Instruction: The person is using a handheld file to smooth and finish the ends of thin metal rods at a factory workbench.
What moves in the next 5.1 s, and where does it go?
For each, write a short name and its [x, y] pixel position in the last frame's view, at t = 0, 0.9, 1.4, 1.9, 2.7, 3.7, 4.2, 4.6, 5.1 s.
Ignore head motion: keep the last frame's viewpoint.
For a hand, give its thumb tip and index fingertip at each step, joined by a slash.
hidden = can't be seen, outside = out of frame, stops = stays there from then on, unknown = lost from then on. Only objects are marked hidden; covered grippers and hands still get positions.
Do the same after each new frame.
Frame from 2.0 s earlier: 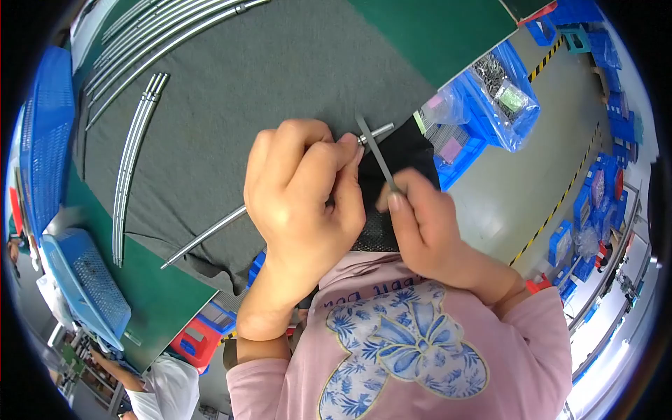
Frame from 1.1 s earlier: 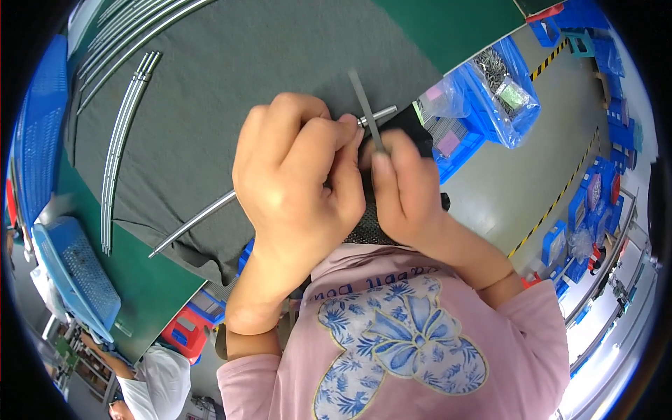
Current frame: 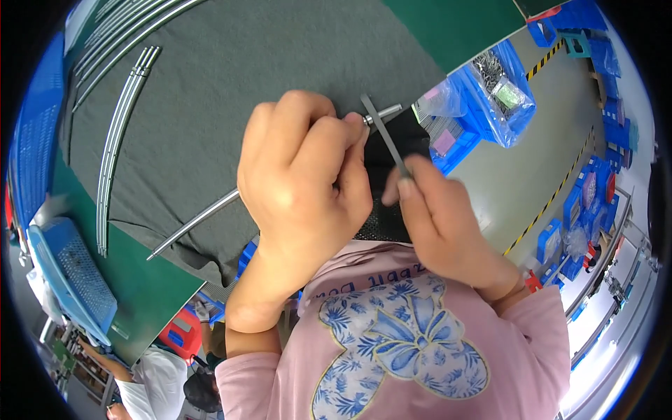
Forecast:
flat metal hand file: [385, 136] [383, 141] [380, 139] [447, 145] [398, 124] [371, 137] [366, 132] [359, 122] [369, 137]
right hand: [399, 187]/[395, 181] [384, 181]/[380, 176] [382, 179]/[379, 181] [435, 188]/[419, 196] [422, 187]/[408, 146] [398, 188]/[379, 156] [396, 182]/[375, 152] [395, 172]/[370, 143] [390, 177]/[372, 145]

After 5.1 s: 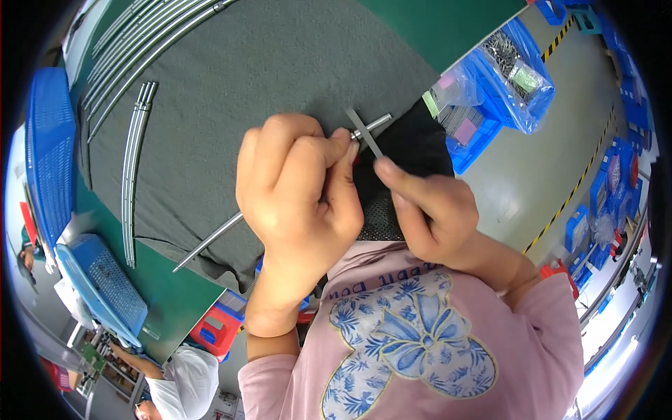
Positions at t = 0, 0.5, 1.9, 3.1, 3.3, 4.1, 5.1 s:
thin steel rod with collar: [279, 187] [274, 185] [276, 184] [264, 177] [264, 173] [273, 183] [278, 185]
flat metal hand file: [372, 144] [333, 88] [464, 90] [419, 111] [377, 133] [385, 162] [358, 114]
left hand: [339, 142]/[334, 151] [339, 143]/[333, 152] [335, 143]/[328, 144] [323, 143]/[324, 124] [323, 134]/[323, 120] [339, 146]/[342, 133] [339, 147]/[344, 140]
right hand: [398, 181]/[374, 153] [384, 156]/[354, 125] [416, 117]/[435, 86] [421, 159]/[415, 167] [392, 174]/[391, 182] [398, 201]/[401, 213] [378, 169]/[382, 188]

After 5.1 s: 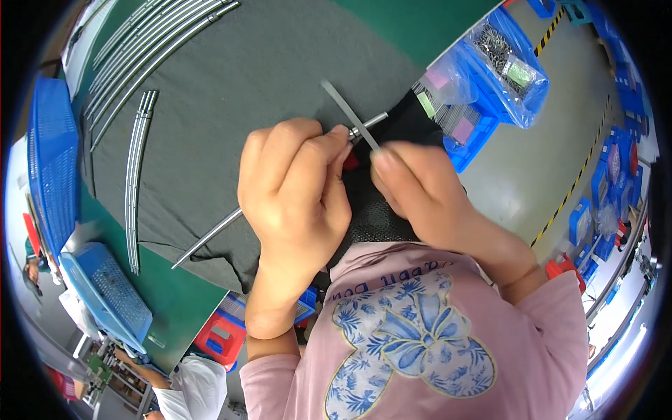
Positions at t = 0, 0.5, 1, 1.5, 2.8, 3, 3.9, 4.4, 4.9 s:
flat metal hand file: [352, 115] [372, 147] [348, 116] [331, 101] [367, 145] [351, 123] [339, 109] [449, 85] [409, 89]
right hand: [373, 167]/[379, 187] [375, 175]/[378, 192] [364, 160]/[369, 182] [362, 156]/[367, 177] [375, 177]/[382, 201] [369, 169]/[376, 194] [360, 162]/[368, 181] [408, 99]/[408, 92] [340, 128]/[369, 126]

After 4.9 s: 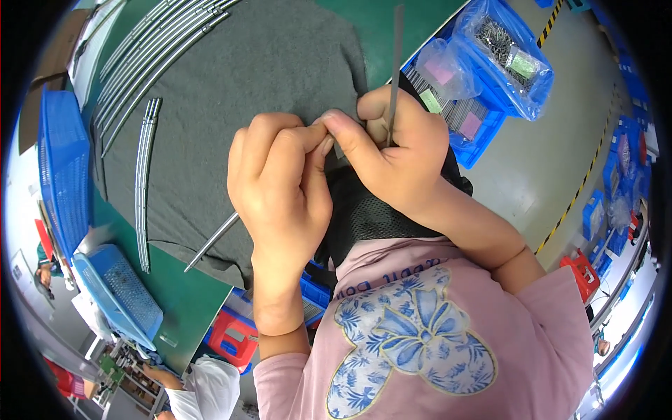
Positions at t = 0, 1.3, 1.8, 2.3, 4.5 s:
thin steel rod with collar: [273, 183] [165, 325] [201, 264] [258, 208] [281, 193]
flat metal hand file: [395, 79] [303, 133] [351, 124] [385, 67] [428, 74]
left hand: [321, 143]/[318, 137] [132, 392]/[123, 385] [126, 333]/[126, 330] [161, 295]/[150, 279] unknown
right hand: [329, 123]/[358, 119] [320, 188]/[313, 213] [347, 160]/[357, 187] [371, 114]/[367, 140] [369, 128]/[387, 114]

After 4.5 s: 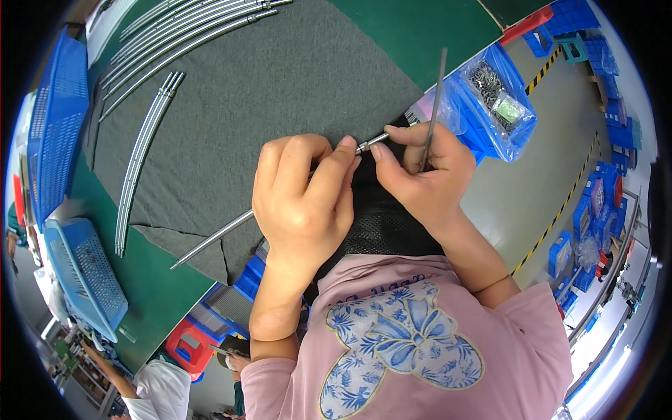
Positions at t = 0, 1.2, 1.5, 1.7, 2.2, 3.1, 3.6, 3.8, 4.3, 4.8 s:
flat metal hand file: [435, 110] [450, 117] [430, 98] [371, 144] [358, 131] [361, 128] [384, 174] [374, 147] [368, 141] [382, 173]
right hand: [373, 149]/[392, 138] [416, 113]/[418, 121] [419, 140]/[413, 162] [389, 176]/[382, 203] [367, 179]/[366, 190] [369, 182]/[372, 197] [376, 197]/[378, 208] [370, 184]/[366, 194] [370, 189]/[372, 202] [382, 197]/[386, 222]

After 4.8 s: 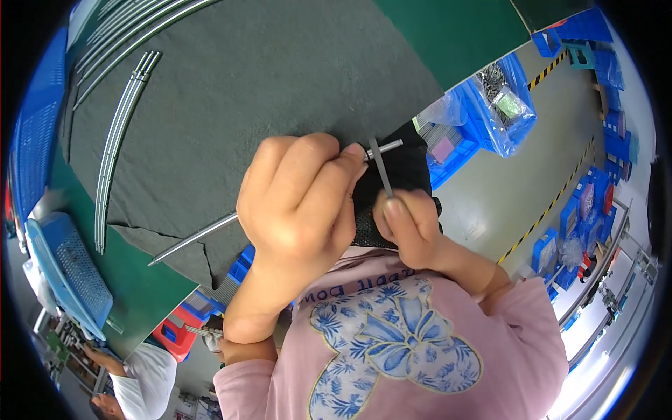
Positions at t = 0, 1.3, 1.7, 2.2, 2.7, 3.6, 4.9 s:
flat metal hand file: [382, 170] [381, 183] [366, 140] [374, 167] [357, 121] [449, 154] [452, 118]
left hand: [343, 173]/[349, 153] [342, 169]/[345, 150] [342, 170]/[346, 153] [340, 165]/[344, 151] [340, 169]/[342, 154] [335, 161]/[335, 151] [326, 165]/[337, 150]
right hand: [381, 197]/[382, 222] [376, 207]/[375, 223] [367, 182]/[366, 200] [371, 189]/[371, 210] [369, 175]/[370, 209] [430, 171]/[415, 177] [433, 155]/[422, 156]

